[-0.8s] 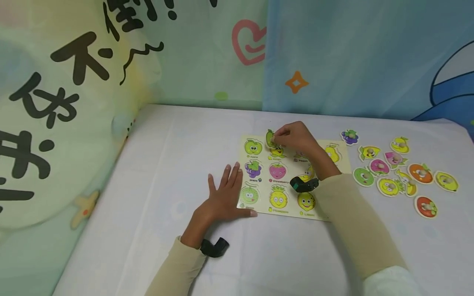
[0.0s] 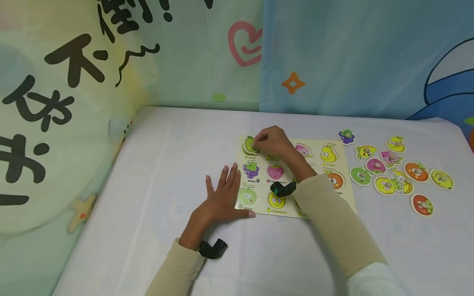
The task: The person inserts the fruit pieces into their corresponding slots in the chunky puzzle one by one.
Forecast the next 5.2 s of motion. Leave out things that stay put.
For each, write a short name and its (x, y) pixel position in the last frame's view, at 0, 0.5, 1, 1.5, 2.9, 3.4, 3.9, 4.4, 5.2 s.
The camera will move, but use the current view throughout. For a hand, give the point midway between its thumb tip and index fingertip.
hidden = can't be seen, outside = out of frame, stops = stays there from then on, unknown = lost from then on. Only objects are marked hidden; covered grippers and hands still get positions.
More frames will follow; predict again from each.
yellow mango puzzle piece: (365, 152) (365, 152) (365, 152) (365, 152) (365, 152) (365, 152) (361, 152) (347, 140) (291, 142)
right hand: (263, 144) (262, 147) (263, 145) (265, 149) (359, 131) (375, 142) (368, 152) (353, 141) (300, 143)

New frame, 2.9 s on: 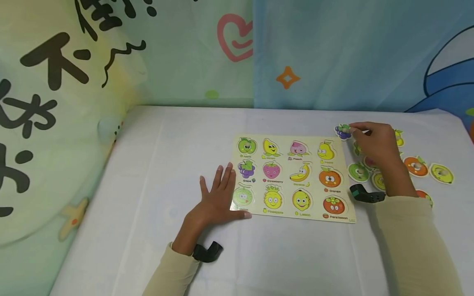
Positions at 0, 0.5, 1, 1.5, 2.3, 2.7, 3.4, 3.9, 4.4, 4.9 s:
yellow mango puzzle piece: (358, 149) (358, 149) (359, 149) (344, 137) (286, 140) (270, 145) stops
right hand: (357, 126) (373, 137) (366, 147) (350, 137) (296, 140) (283, 144) (278, 147) (278, 147) (284, 147) (306, 144)

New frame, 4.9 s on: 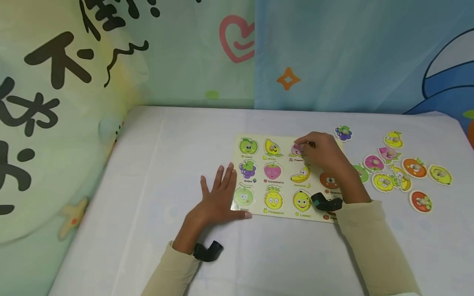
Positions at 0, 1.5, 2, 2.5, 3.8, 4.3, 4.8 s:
pink peach puzzle piece: (389, 155) (389, 155) (388, 152) (382, 143) (310, 145) (305, 146) (300, 148)

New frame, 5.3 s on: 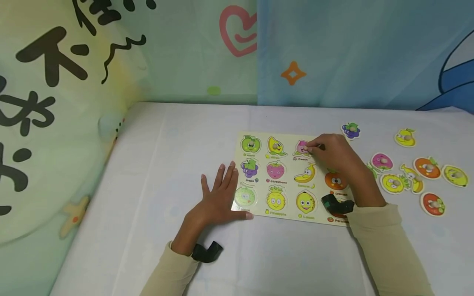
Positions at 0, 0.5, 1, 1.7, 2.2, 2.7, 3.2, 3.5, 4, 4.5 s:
yellow pear puzzle piece: (405, 138) (405, 138) (405, 138) (405, 138) (400, 139) (397, 140) (379, 143) (370, 145) (339, 148) (334, 151)
right hand: (314, 147) (324, 148) (350, 135) (393, 127) unknown

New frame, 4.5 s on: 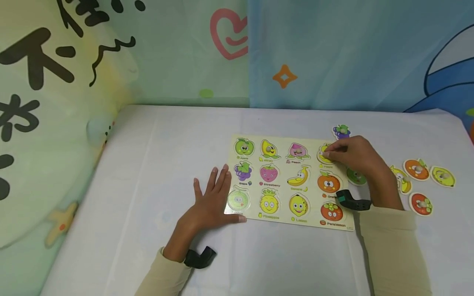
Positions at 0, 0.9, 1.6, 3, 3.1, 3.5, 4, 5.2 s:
purple grape puzzle piece: (341, 132) (340, 132) (340, 139) (329, 139) (322, 140) (282, 149) (253, 161) (242, 169)
right hand: (331, 154) (348, 132) (346, 140) (337, 136) (329, 137) (292, 148) (264, 159) (251, 167)

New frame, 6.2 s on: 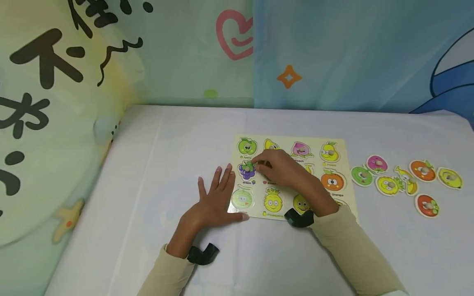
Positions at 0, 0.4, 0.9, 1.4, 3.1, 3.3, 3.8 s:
pink strawberry puzzle piece: (377, 164) (377, 164) (377, 164) (377, 164) (347, 156) (338, 156) (313, 155)
right hand: (263, 164) (284, 155) (327, 147) (375, 148) (351, 154) (342, 156) (319, 155)

